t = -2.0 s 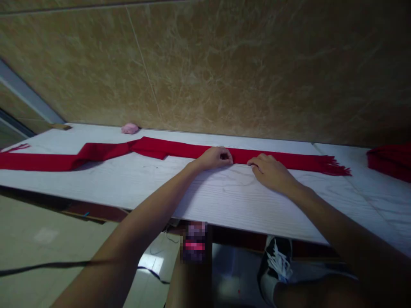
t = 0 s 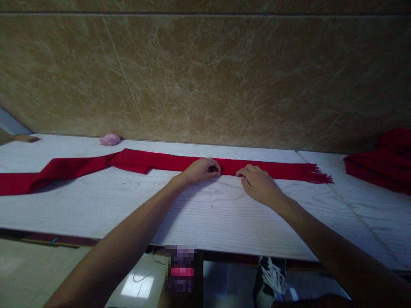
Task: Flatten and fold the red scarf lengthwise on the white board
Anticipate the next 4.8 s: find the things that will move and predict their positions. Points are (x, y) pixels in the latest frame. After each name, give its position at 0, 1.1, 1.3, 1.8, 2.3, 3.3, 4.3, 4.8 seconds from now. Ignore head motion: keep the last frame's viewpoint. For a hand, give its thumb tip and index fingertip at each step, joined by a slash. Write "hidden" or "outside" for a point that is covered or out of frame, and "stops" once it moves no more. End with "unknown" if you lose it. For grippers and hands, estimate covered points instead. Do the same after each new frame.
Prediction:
left hand: (217, 175)/(219, 175) (217, 168)/(216, 157) stops
right hand: (243, 176)/(236, 177) (245, 178)/(237, 170) (238, 183)/(234, 171) (232, 186)/(231, 171) (236, 184)/(236, 170) (272, 177)/(270, 169) (223, 180)/(224, 168) (245, 180)/(247, 168)

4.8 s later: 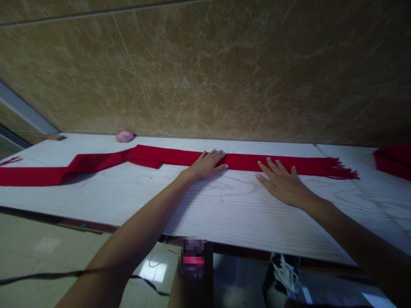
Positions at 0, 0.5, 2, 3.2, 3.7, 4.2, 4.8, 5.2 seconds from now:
right hand: (256, 175)/(258, 163) (277, 172)/(277, 164) (266, 174)/(266, 163) (270, 176)/(269, 165) stops

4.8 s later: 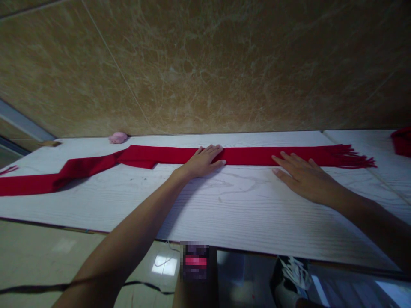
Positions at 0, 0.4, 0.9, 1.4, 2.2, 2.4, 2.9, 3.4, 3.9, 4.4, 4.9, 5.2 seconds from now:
right hand: (273, 170)/(271, 158) (272, 170)/(271, 158) (272, 170)/(271, 158) (273, 170)/(271, 158) (266, 162)/(265, 152) (263, 159)/(263, 150) (251, 155)/(253, 144) (250, 157)/(253, 146) (250, 158)/(253, 146) (248, 157)/(249, 145) stops

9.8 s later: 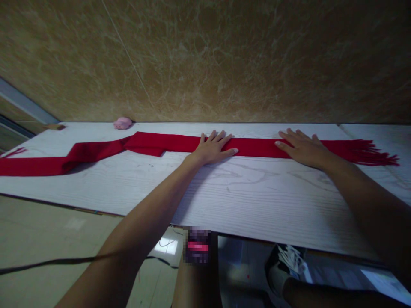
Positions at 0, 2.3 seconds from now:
right hand: (273, 143)/(277, 133) (305, 132)/(311, 129)

